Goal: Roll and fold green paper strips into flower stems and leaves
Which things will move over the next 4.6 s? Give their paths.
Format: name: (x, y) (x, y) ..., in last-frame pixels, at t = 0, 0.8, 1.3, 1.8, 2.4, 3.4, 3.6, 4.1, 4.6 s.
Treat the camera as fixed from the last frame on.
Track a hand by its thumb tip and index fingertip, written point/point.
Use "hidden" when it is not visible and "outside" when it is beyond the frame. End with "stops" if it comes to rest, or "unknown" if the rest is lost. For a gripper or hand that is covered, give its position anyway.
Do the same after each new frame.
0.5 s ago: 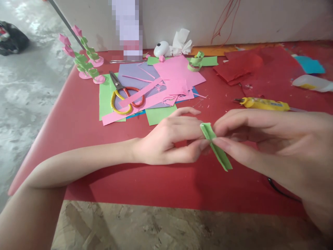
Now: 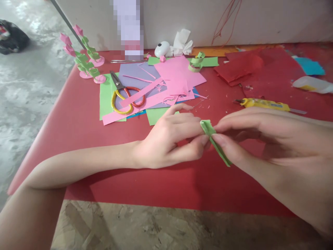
folded green paper strip: (215, 142) (207, 145) (203, 135) (214, 135) (215, 136) (238, 130) (243, 127) (240, 120) (236, 118)
left hand: (206, 136)/(198, 149) (206, 150)/(191, 166) (201, 137)/(188, 155) (205, 130)/(183, 156) (201, 141)/(192, 155) (217, 131)/(213, 138) (212, 125)/(207, 135) (208, 123)/(207, 135) (210, 121)/(213, 127)
right hand: (219, 133)/(219, 135) (217, 144)/(221, 151) (218, 139)/(205, 138) (215, 135)/(205, 130) (221, 137)/(211, 137) (225, 133)/(229, 134) (223, 129)/(220, 130) (218, 126)/(220, 132) (218, 122)/(219, 124)

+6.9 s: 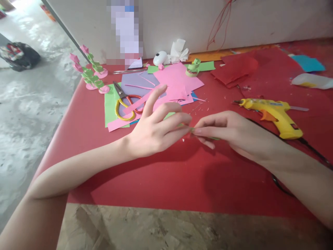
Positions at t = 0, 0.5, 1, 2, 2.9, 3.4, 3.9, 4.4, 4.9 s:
folded green paper strip: (193, 130) (171, 141) (170, 137) (169, 137) (169, 137) (170, 137) (170, 137) (173, 137) (194, 118)
left hand: (188, 124)/(182, 131) (167, 138)/(166, 140) (165, 135)/(163, 137) (166, 136)/(164, 137) (169, 139)/(161, 137) (164, 135)/(160, 134) (168, 135)/(159, 130) (166, 138)/(162, 137) (192, 134)/(194, 134)
right hand: (189, 128)/(200, 142) (176, 140)/(174, 144) (176, 136)/(178, 138) (172, 138)/(174, 137) (171, 136)/(174, 140) (170, 132)/(176, 135) (173, 134)/(177, 134) (179, 136)/(180, 139) (207, 128)/(207, 121)

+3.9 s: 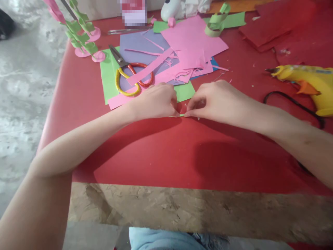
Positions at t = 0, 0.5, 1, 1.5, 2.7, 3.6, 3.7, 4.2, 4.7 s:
folded green paper strip: (182, 115) (186, 115) (232, 82) hidden hidden hidden hidden hidden hidden
left hand: (180, 113)/(168, 108) (178, 116)/(172, 116) (231, 102)/(227, 105) unknown
right hand: (185, 113)/(190, 112) (195, 113)/(194, 117) (247, 96)/(258, 82) unknown

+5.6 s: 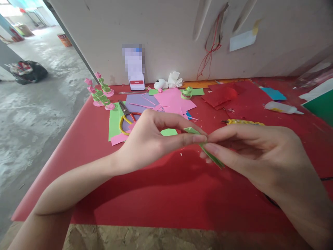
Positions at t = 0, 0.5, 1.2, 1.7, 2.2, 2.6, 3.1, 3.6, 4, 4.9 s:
folded green paper strip: (205, 147) (207, 145) (222, 154) (227, 165) (225, 168) (215, 173) (202, 147) (200, 141) (199, 138) (200, 138)
left hand: (206, 139)/(207, 145) (204, 126)/(206, 146) (198, 131)/(212, 121) (196, 146)/(195, 162) (188, 140)/(197, 155) (203, 150)/(191, 162) (201, 123)/(203, 131) (206, 137)/(202, 139) (196, 138)/(193, 145) (200, 138)/(199, 143)
right hand: (199, 146)/(201, 149) (203, 146)/(204, 150) (204, 141)/(205, 147) (203, 152)/(211, 160) (199, 155)/(204, 157) (193, 157)/(194, 154) (202, 134)/(203, 137) (203, 138)/(207, 142) (206, 136)/(207, 140) (209, 134)/(208, 136)

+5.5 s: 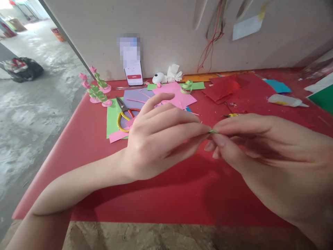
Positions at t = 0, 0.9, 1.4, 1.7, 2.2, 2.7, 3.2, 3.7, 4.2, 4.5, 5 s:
folded green paper strip: (210, 132) (207, 130) (208, 128) (209, 128) (208, 130) (205, 134) (202, 131) (228, 128) (199, 129) stops
left hand: (195, 135)/(203, 137) (201, 131)/(211, 129) (205, 132)/(203, 137) (204, 132)/(208, 138) (209, 135)/(210, 143) (202, 139)/(205, 145) (209, 141)/(221, 128) (196, 134)/(220, 144) (196, 131)/(221, 130) (196, 135)/(218, 121) (185, 140)/(232, 133)
right hand: (213, 134)/(212, 129) (212, 130)/(214, 132) (221, 122)/(221, 124) (213, 125)/(211, 125) (207, 135)/(215, 141) (202, 139)/(207, 142) (214, 132)/(224, 141) (214, 133)/(224, 142) (215, 128)/(218, 132) (216, 127)/(219, 134) (212, 128)/(216, 139)

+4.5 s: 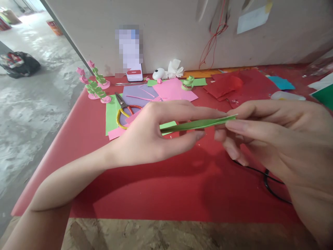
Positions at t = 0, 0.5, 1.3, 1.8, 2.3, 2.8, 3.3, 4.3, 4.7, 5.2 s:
folded green paper strip: (200, 124) (202, 125) (204, 125) (206, 121) (219, 121) (204, 118) (206, 116) (231, 118) (228, 119) (210, 122)
left hand: (199, 132)/(223, 116) (188, 137)/(238, 129) (204, 129)/(206, 133) (200, 124)/(202, 125) (191, 126)/(209, 128) (193, 121)/(206, 116) (204, 121)/(216, 124) (201, 135)/(225, 126) (195, 127)/(215, 126) (198, 127)/(234, 116)
right hand: (221, 123)/(224, 131) (216, 125)/(220, 135) (206, 128)/(206, 129) (207, 125)/(207, 127) (209, 129)/(210, 133) (209, 119)/(209, 125) (208, 120)/(204, 123) (213, 123)/(218, 132) (213, 126)/(218, 136) (215, 123)/(213, 139)

